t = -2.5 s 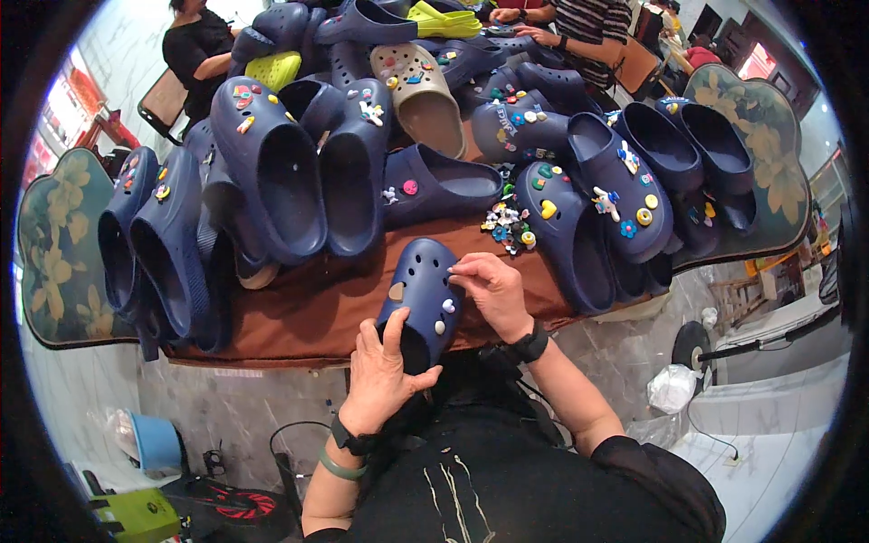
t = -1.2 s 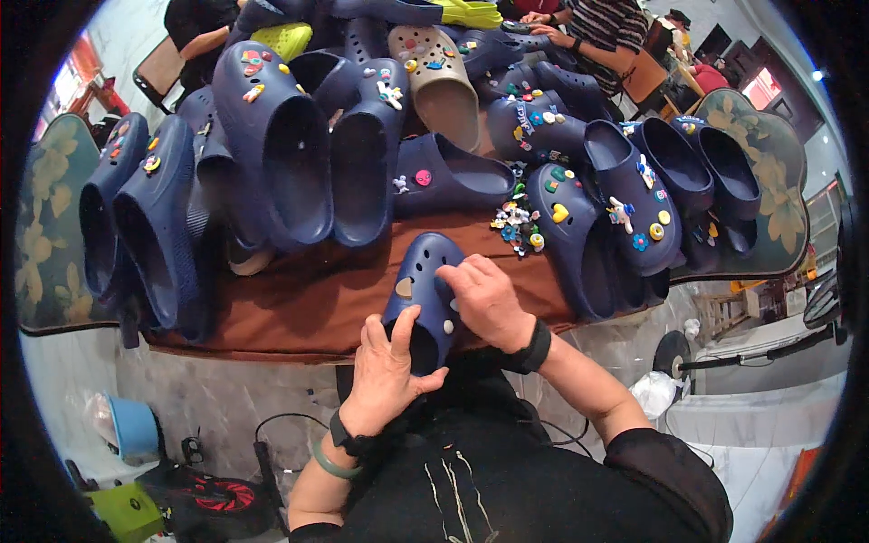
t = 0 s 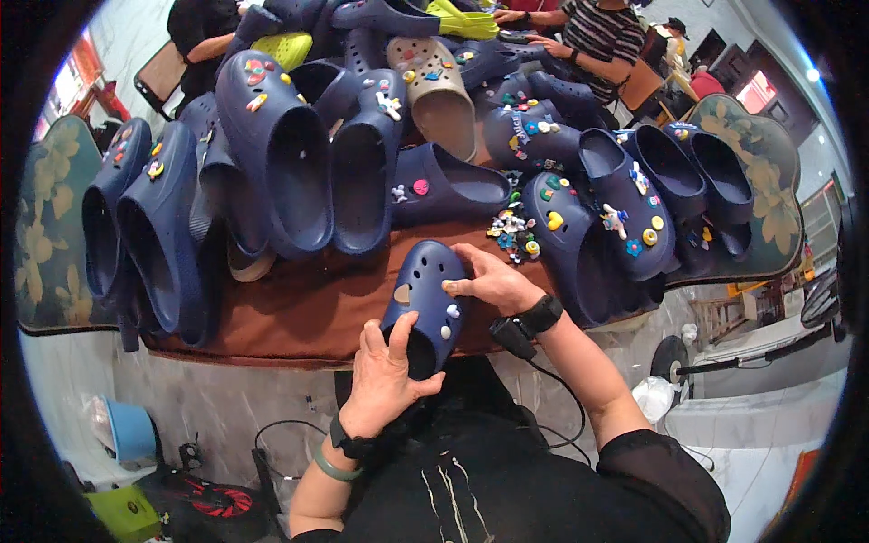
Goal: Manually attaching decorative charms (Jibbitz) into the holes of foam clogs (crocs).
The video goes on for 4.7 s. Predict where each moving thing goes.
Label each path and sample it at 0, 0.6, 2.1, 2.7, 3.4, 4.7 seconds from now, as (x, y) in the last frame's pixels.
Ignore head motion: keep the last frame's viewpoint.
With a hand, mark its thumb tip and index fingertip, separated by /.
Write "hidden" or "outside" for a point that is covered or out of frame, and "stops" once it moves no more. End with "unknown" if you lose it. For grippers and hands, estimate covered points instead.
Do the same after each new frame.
right hand: (442, 289)/(443, 256) (490, 232)/(491, 228) (422, 289)/(424, 281) (421, 277)/(431, 274) (419, 284)/(411, 250) (432, 299)/(423, 287)

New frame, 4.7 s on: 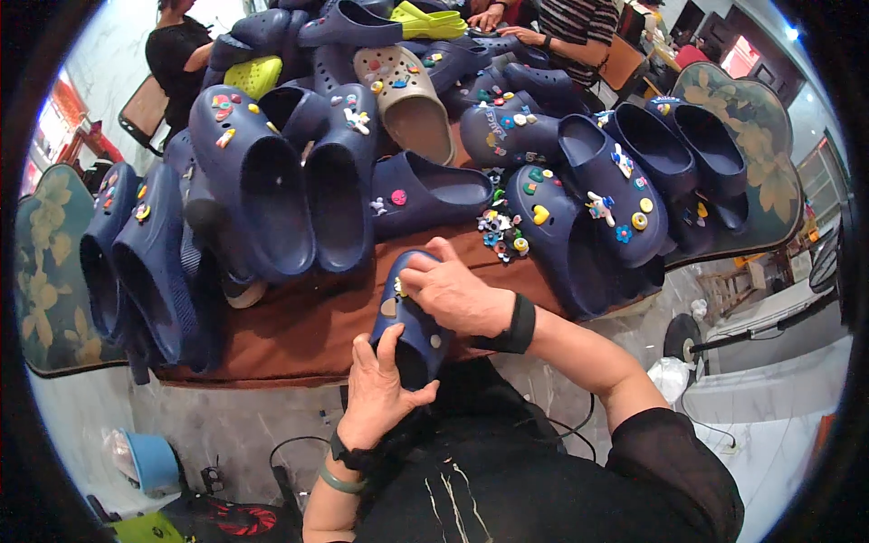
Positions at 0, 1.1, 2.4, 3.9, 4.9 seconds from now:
pale heart charm: hidden (477, 231) (429, 273) stops
right hand: (423, 307)/(414, 297) (480, 233)/(481, 228) (430, 277)/(426, 255) (491, 241)/(494, 234) (512, 267)/(509, 256)

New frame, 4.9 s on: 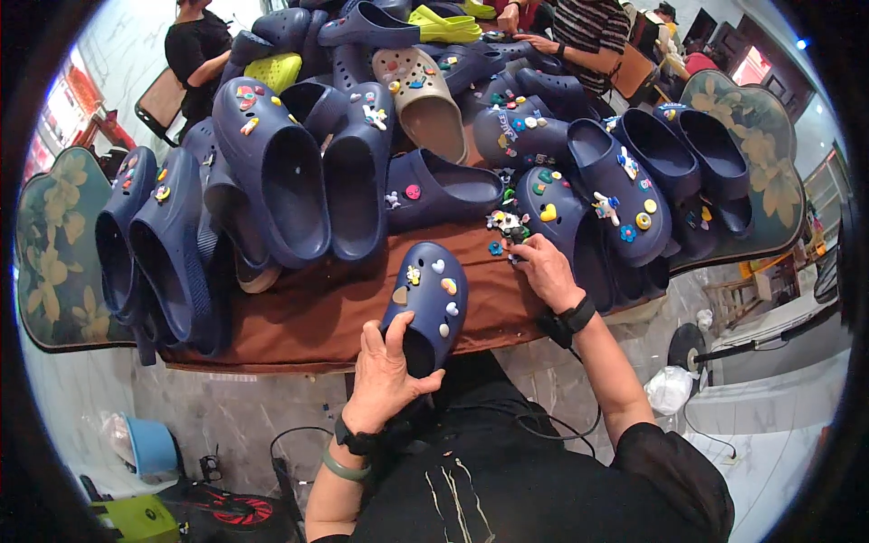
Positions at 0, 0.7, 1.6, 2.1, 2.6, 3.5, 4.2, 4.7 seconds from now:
navy clog with heart charms: (425, 304) (426, 304) (417, 306) (424, 311) (429, 300) (424, 304) (428, 311) (366, 83)
orange and white charm: (448, 285) (448, 285) (448, 285) (448, 285) (448, 285) (448, 285) (465, 278) hidden
white and yellow charm: (413, 274) (413, 274) (413, 274) (413, 274) (413, 274) (413, 274) (428, 263) hidden
pale heart charm: (437, 266) (437, 266) hidden hidden hidden hidden (455, 256) hidden
small pale charm: (512, 254) (430, 251) (417, 261) (421, 264) (427, 258) (417, 253) (434, 246) hidden
left hand: (435, 377)/(409, 312) (437, 375)/(410, 311) (438, 374)/(408, 310) (439, 375)/(405, 313) (444, 368)/(414, 307) (436, 370)/(405, 308) (384, 369)/(380, 352) (356, 126)/(350, 116)
right hand: (521, 267)/(518, 255) (440, 259)/(434, 248) (430, 290)/(421, 271) (421, 270)/(423, 262) (427, 269)/(419, 255) (413, 266)/(407, 252) (484, 282)/(479, 275) (476, 288)/(472, 283)

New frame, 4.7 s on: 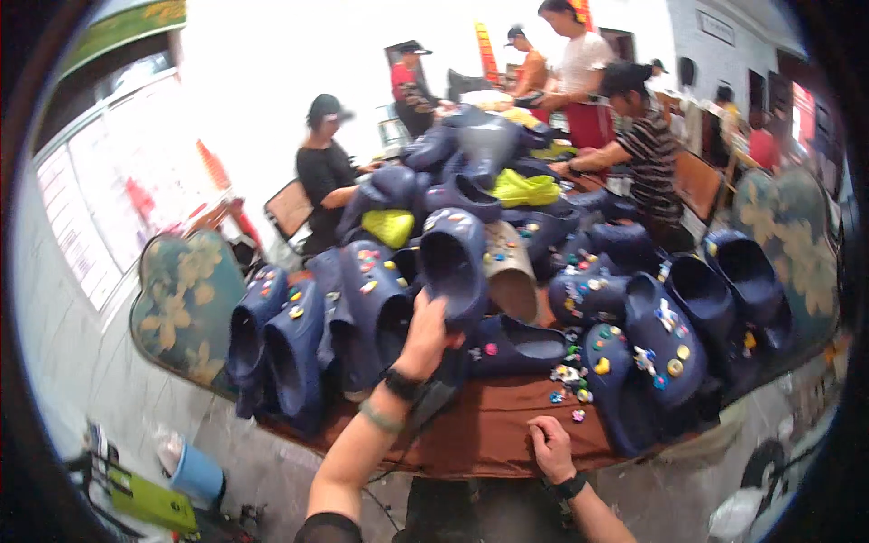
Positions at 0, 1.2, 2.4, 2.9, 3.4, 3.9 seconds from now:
navy clog with heart charms: (454, 265) (438, 242) stops
navy clog with colorful charms: (577, 252) (577, 252) (571, 196) (544, 241) (498, 429) (472, 454)
white cartoon figure charm: hidden hidden hidden hidden (489, 386) (512, 424)
blue and white lettering charm: hidden hidden (552, 239) (534, 219) (477, 404) (488, 428)
green and cream plant charm: hidden hidden hidden hidden (479, 427) (465, 439)
round yellow charm: hidden hidden hidden hidden (510, 397) (513, 445)
blue flower charm: hidden hidden hidden hidden (521, 415) (501, 464)
small pink and white charm: hidden hidden hidden hidden (524, 427) (490, 472)
left hand: (445, 299)/(443, 287) (404, 435)/(409, 437) (401, 444)/(399, 440) (417, 432)/(418, 429) (510, 496)/(461, 433) (431, 467)/(442, 436)
right hand: (534, 428)/(532, 424) (577, 348)/(587, 340) (573, 220)/(570, 213) (569, 243)/(566, 241) (476, 477)/(485, 434) (513, 471)/(515, 465)

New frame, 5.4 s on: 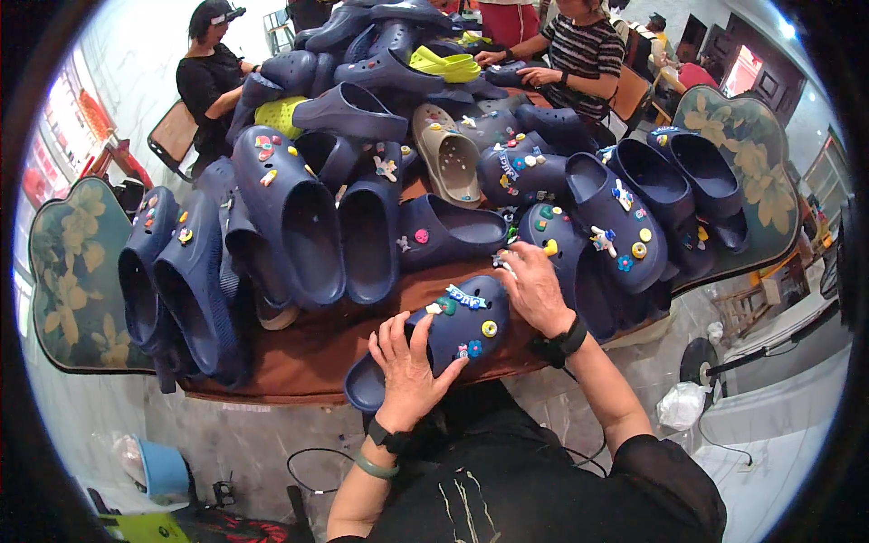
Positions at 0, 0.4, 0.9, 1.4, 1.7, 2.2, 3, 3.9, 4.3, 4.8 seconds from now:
blue and white lettering charm: (467, 296) (457, 293) (456, 295) (474, 255) hidden hidden hidden hidden hidden hidden
green and cream plant charm: (441, 307) (441, 307) (441, 307) (441, 307) (441, 307) (437, 303) hidden hidden hidden (463, 296)
right hand: (498, 277)/(505, 258) (460, 307)/(457, 289) (462, 304)/(462, 285) (480, 262)/(478, 259) (492, 284)/(493, 266) (442, 297)/(437, 294) (425, 303)/(423, 298) (433, 312)/(440, 307) (443, 310)/(446, 303) (449, 303)/(450, 298)

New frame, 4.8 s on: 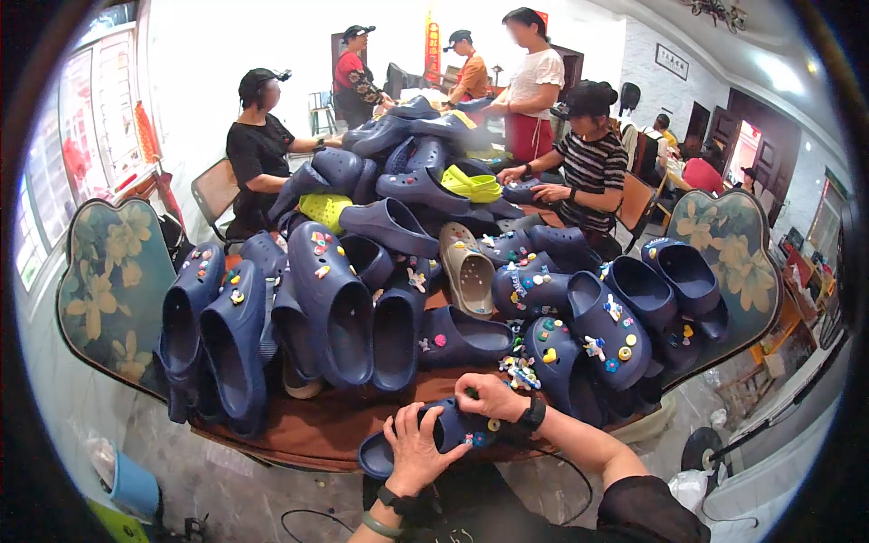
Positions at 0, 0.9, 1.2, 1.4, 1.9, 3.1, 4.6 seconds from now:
navy clog with colorful charms: (437, 430) (443, 420) (443, 421) (441, 420) (441, 420) (442, 419) (444, 414)
round yellow charm: (493, 425) (488, 416) (489, 417) (492, 396) hidden hidden hidden
blue flower charm: (479, 438) (479, 438) (479, 438) (479, 438) (479, 438) (496, 399) hidden
small pink and white charm: (468, 438) (468, 438) (468, 438) (468, 438) (468, 438) (468, 438) (495, 411)
left hand: (467, 448)/(438, 409) (458, 439)/(430, 403) (459, 441)/(432, 406) (457, 439)/(431, 405) (452, 437)/(428, 406) (449, 434)/(425, 406) (440, 427)/(416, 399)
right hand: (457, 399)/(458, 395) (491, 424)/(490, 400) (485, 422)/(491, 410) (494, 394)/(494, 394) (471, 445)/(484, 417) (489, 412)/(495, 392) (479, 417)/(486, 409)

